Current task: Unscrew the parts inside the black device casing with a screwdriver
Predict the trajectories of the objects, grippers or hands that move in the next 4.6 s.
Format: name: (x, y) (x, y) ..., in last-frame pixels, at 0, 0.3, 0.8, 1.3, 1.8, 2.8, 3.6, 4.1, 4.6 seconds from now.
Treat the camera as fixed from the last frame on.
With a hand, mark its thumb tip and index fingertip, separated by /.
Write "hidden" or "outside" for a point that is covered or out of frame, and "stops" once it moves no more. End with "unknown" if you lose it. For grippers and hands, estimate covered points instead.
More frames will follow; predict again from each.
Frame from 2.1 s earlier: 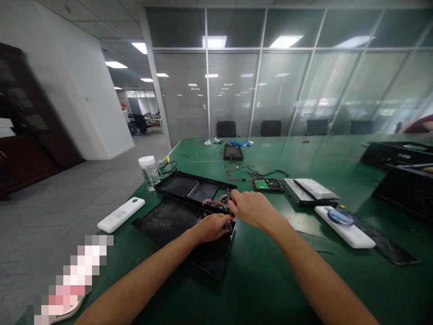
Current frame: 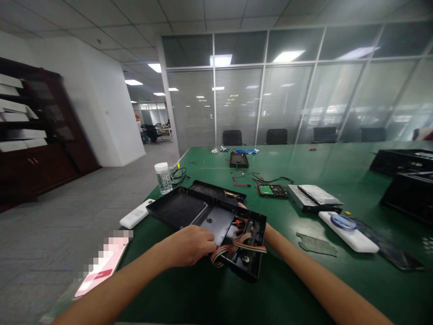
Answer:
orange-handled screwdriver: (257, 229) (260, 215) (245, 215) (245, 214) (255, 205) (253, 212) (248, 214) (240, 212) (239, 207)
black device casing with ribbon cables: (206, 226) (200, 234) (197, 230) (196, 227) stops
left hand: (209, 251)/(209, 255) (203, 260)/(205, 264) (216, 223)/(219, 221) (220, 215)/(224, 215) (235, 222)/(238, 224) (233, 224)/(236, 224) stops
right hand: (242, 222)/(237, 213) (266, 216)/(262, 208) (244, 221)/(246, 225) (243, 220)/(246, 226) (252, 210)/(251, 214) (267, 201)/(263, 209) (257, 203)/(256, 209) (243, 202)/(250, 203) (239, 193)/(245, 196)

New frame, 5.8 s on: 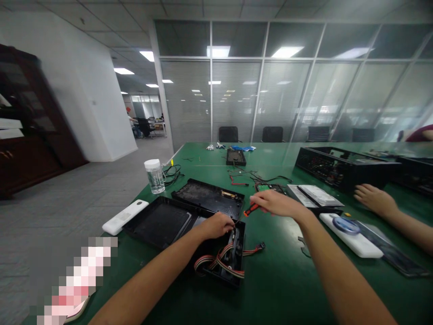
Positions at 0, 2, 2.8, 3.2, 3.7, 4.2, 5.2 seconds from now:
orange-handled screwdriver: (247, 213) hidden (263, 219) (263, 218) (265, 218) (264, 219) (265, 214)
flat black casing cover: (209, 198) (204, 240) (189, 240) stops
left hand: (232, 228)/(235, 230) (208, 278)/(205, 278) (228, 243)/(228, 243) (232, 242)/(230, 244) (230, 245)/(233, 248) (235, 235)/(235, 239) (234, 239)/(234, 243)

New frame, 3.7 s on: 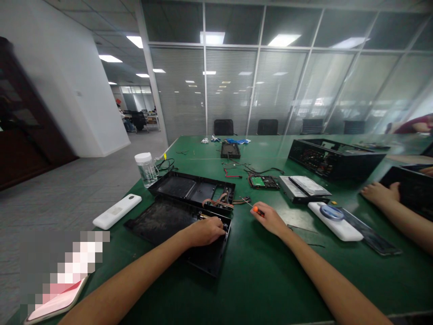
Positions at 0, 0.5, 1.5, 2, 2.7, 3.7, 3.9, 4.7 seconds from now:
orange-handled screwdriver: (255, 209) (254, 209) (256, 204) (248, 217) (242, 219) (229, 207) (228, 211) (248, 204)
left hand: (221, 235)/(224, 238) (226, 226)/(226, 229) (225, 229)/(225, 233) (222, 229)/(226, 225) (223, 229)/(228, 224) (223, 228)/(227, 222) (223, 229)/(227, 222) (224, 230)/(230, 223)
right hand: (253, 212)/(253, 215) (252, 213)/(253, 217) (258, 213)/(259, 209) (261, 205)/(258, 211) (251, 210)/(250, 216) (226, 202)/(232, 201) (225, 200)/(234, 202) (257, 190)/(253, 198)

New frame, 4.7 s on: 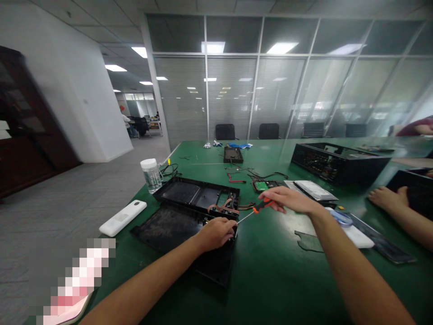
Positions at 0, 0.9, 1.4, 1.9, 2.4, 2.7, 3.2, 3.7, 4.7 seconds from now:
orange-handled screwdriver: (256, 210) outside (237, 250) (255, 231) (269, 217) (252, 211) (242, 219) (253, 204) (254, 217)
black device casing with ribbon cables: (197, 197) (199, 198) (202, 194) (194, 240) (189, 233) stops
flat black casing cover: (187, 240) (206, 259) (207, 223) (206, 209) (206, 197) stops
left hand: (231, 237)/(238, 230) (202, 215)/(204, 208) (207, 217)/(208, 213) (193, 275)/(191, 271) (191, 261)/(191, 255) (211, 222)/(216, 216) (218, 215)/(218, 218) (231, 225)/(232, 226) (231, 227)/(235, 227)
right hand: (265, 197)/(261, 205) (248, 317)/(250, 315) (241, 249)/(239, 244) unknown

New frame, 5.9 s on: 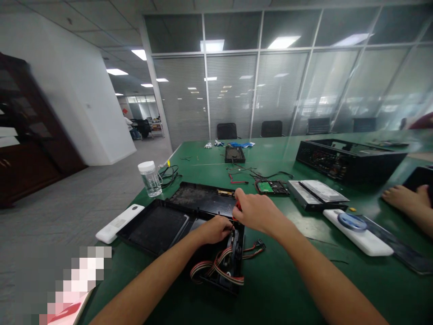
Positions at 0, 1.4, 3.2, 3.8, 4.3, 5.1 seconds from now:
orange-handled screwdriver: (237, 211) (295, 238) hidden (261, 221) stops
flat black casing cover: (204, 199) (204, 199) (190, 243) (184, 243) stops
left hand: (229, 232)/(234, 235) (207, 233)/(209, 232) (185, 277)/(192, 287) (216, 259)/(219, 251) (224, 237)/(223, 239) (223, 233)/(224, 234)
right hand: (231, 205)/(239, 203) (275, 250)/(280, 249) unknown

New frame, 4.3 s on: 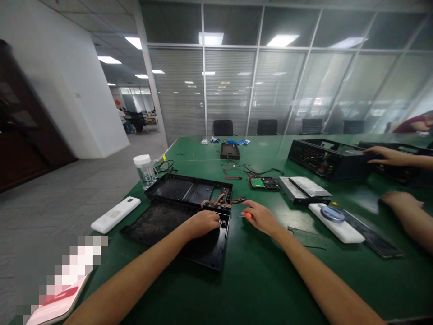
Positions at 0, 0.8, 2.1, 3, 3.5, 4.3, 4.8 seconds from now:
orange-handled screwdriver: (248, 216) (250, 215) (251, 201) (243, 217) (227, 210) (229, 208) (231, 210)
left hand: (216, 227)/(215, 229) (216, 223)/(217, 225) (225, 225)/(225, 230) (221, 226)/(220, 224) stops
right hand: (246, 216)/(244, 215) (247, 215)/(244, 215) (253, 207)/(254, 204) (253, 206)/(253, 212) (226, 199)/(230, 200) (226, 197)/(233, 199) (228, 197)/(237, 203)

